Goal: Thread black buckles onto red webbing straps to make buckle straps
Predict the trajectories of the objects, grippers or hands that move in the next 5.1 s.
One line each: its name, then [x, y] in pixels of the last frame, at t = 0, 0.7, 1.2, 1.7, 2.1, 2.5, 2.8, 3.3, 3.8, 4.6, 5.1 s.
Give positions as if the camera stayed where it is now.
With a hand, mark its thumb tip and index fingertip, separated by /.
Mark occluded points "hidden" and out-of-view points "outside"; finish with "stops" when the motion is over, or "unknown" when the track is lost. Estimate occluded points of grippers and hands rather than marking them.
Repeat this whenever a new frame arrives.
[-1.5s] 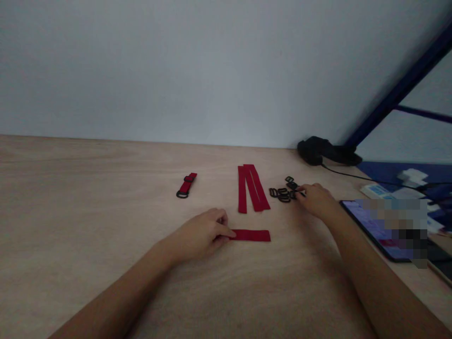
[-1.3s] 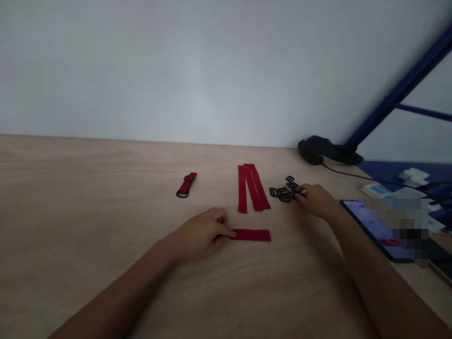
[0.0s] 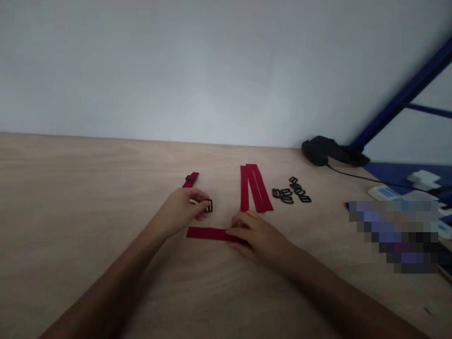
red webbing strap: [226, 234] [248, 236] [254, 238] [245, 222] [248, 230] [244, 227] [245, 230] [247, 227] [257, 230] [250, 237] [245, 234]
black slide buckle: [208, 206] [205, 214] [215, 218] [228, 219] [234, 225] [236, 225] [239, 228] [241, 224] [244, 227] [240, 229] [238, 230]
left hand: [212, 203]/[211, 202] [203, 219]/[206, 218] [211, 227]/[222, 219] [231, 229]/[238, 218] [236, 235]/[248, 221] [235, 235]/[248, 215] [238, 237]/[252, 219] [240, 235]/[238, 219] [237, 224]/[235, 226] [245, 244]/[249, 225] [243, 244]/[248, 227]
right hand: [232, 242]/[225, 231] [240, 243]/[236, 236] [236, 244]/[234, 235] [244, 219]/[239, 224] [243, 223]/[241, 231] [243, 222]/[242, 229] [242, 225]/[241, 233] [243, 223]/[243, 214] [236, 237]/[232, 222] [241, 223]/[246, 228] [244, 228]/[254, 236]

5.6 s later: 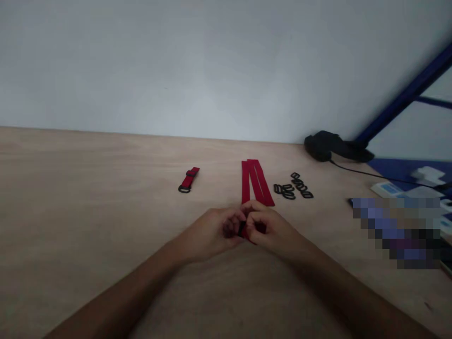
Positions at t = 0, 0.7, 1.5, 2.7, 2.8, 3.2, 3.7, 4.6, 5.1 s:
red webbing strap: [245, 232] [248, 235] [252, 227] [247, 224] [249, 223] [248, 222] [248, 220] [246, 226] [237, 220]
black slide buckle: [242, 229] [241, 229] [242, 220] [236, 222] [238, 221] [237, 220] [234, 217] [230, 224] [211, 217]
left hand: [245, 241]/[249, 230] [250, 243]/[252, 225] [234, 219]/[233, 214] [233, 233]/[239, 221] [236, 233]/[244, 217] [244, 233]/[249, 219] [239, 229]/[243, 218] [233, 234]/[241, 226] [216, 229]/[219, 212]
right hand: [247, 231]/[255, 238] [242, 226]/[251, 230] [238, 228]/[232, 210] [248, 228]/[254, 226] [248, 228]/[252, 219] [248, 224]/[251, 219] [249, 220]/[252, 220] [247, 223]/[251, 226] [254, 224]/[252, 216]

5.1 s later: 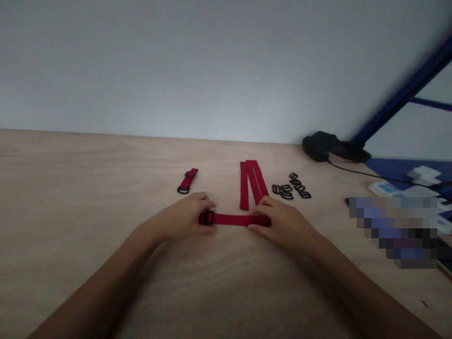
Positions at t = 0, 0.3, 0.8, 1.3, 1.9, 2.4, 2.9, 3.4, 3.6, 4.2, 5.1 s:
red webbing strap: [235, 220] [233, 217] [228, 215] [211, 220] [203, 224] [203, 221] [188, 223] [188, 223] [189, 224] [225, 223] [223, 220]
black slide buckle: [210, 218] [208, 216] [196, 217] [184, 218] [175, 219] [177, 220] [176, 221] [179, 222] [181, 223] [181, 219] [190, 216]
black slide buckle: [287, 196] [287, 196] [287, 196] [288, 201] [288, 209] [257, 209] [242, 216] [238, 218] [241, 218] [241, 223] [235, 218]
left hand: [214, 230]/[217, 213] [211, 223]/[211, 222] [224, 226]/[224, 227] [234, 230]/[237, 229] [232, 230]/[234, 228] [237, 219]/[237, 225] [236, 217]/[238, 222] [237, 214]/[237, 221] [237, 216]/[240, 223] [246, 236]/[248, 220] [242, 230]/[248, 214]
right hand: [252, 224]/[251, 217] [259, 212]/[262, 215] [285, 194]/[295, 203] [285, 203]/[289, 203] [286, 213]/[288, 211] [257, 212]/[257, 213] [243, 220]/[244, 219] [241, 220]/[236, 214] [243, 214]/[240, 210] [243, 219]/[244, 222] [243, 227]/[238, 213]

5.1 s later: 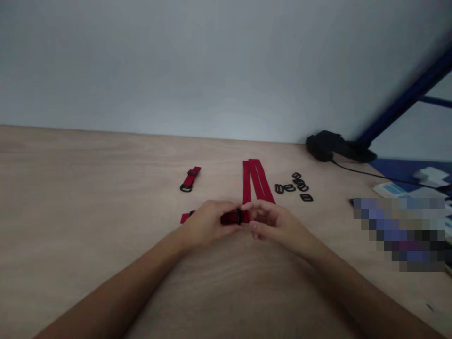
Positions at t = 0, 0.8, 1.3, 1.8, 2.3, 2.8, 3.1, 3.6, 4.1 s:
left hand: [246, 228]/[252, 213] [246, 232]/[249, 210] [238, 230]/[238, 209] [238, 228]/[242, 216] [238, 228]/[244, 218] [243, 227]/[245, 211] stops
right hand: [246, 226]/[242, 211] [250, 210]/[248, 206] [251, 212]/[251, 212] [246, 224]/[238, 224] [248, 225]/[239, 225] [248, 221]/[243, 223] [248, 221]/[241, 223] [246, 224]/[239, 226] [248, 214]/[249, 219]

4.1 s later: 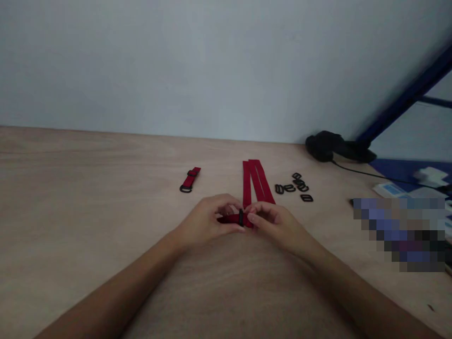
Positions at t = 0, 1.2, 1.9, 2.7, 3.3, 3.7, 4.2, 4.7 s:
red webbing strap: [230, 219] [248, 226] [251, 230] [233, 217] [231, 221] [230, 225] [232, 231] [232, 227]
black slide buckle: [241, 218] [242, 226] [247, 228] [246, 219] [243, 223] [242, 227] [244, 233] [243, 228]
left hand: [245, 231]/[243, 212] [242, 222]/[240, 228] [244, 226]/[239, 232] [240, 226]/[250, 204] [249, 238]/[252, 220] [249, 246]/[256, 225] [253, 253]/[259, 232] [251, 250]/[256, 223]
right hand: [248, 215]/[249, 219] [239, 240]/[238, 216] [241, 241]/[245, 224] [241, 229]/[240, 208] [245, 221]/[251, 224] [248, 228]/[252, 237] [246, 232]/[254, 238] [252, 219]/[253, 229]

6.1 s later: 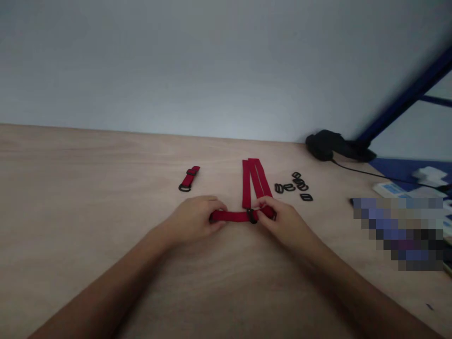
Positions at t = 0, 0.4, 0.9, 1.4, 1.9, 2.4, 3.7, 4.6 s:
red webbing strap: [226, 216] [233, 215] [226, 217] [228, 224] [210, 224] [201, 223] [193, 224] [192, 216]
black slide buckle: hidden hidden hidden hidden [170, 226] [172, 224] [175, 224] [183, 216]
black slide buckle: [252, 216] [249, 213] [251, 210] [258, 206] [254, 218] [252, 222] [241, 212] [236, 218]
left hand: [224, 223]/[227, 215] [228, 224]/[238, 222] [229, 219]/[232, 214] [237, 216]/[236, 226] [232, 220]/[233, 221] [232, 225]/[234, 223] [243, 224]/[247, 209] [240, 232]/[242, 217]
right hand: [256, 211]/[252, 211] [249, 218]/[247, 209] [258, 215]/[257, 215] [257, 208]/[259, 215] [255, 214]/[260, 222] [257, 213]/[261, 219] [241, 217]/[236, 222] [243, 235]/[241, 222]

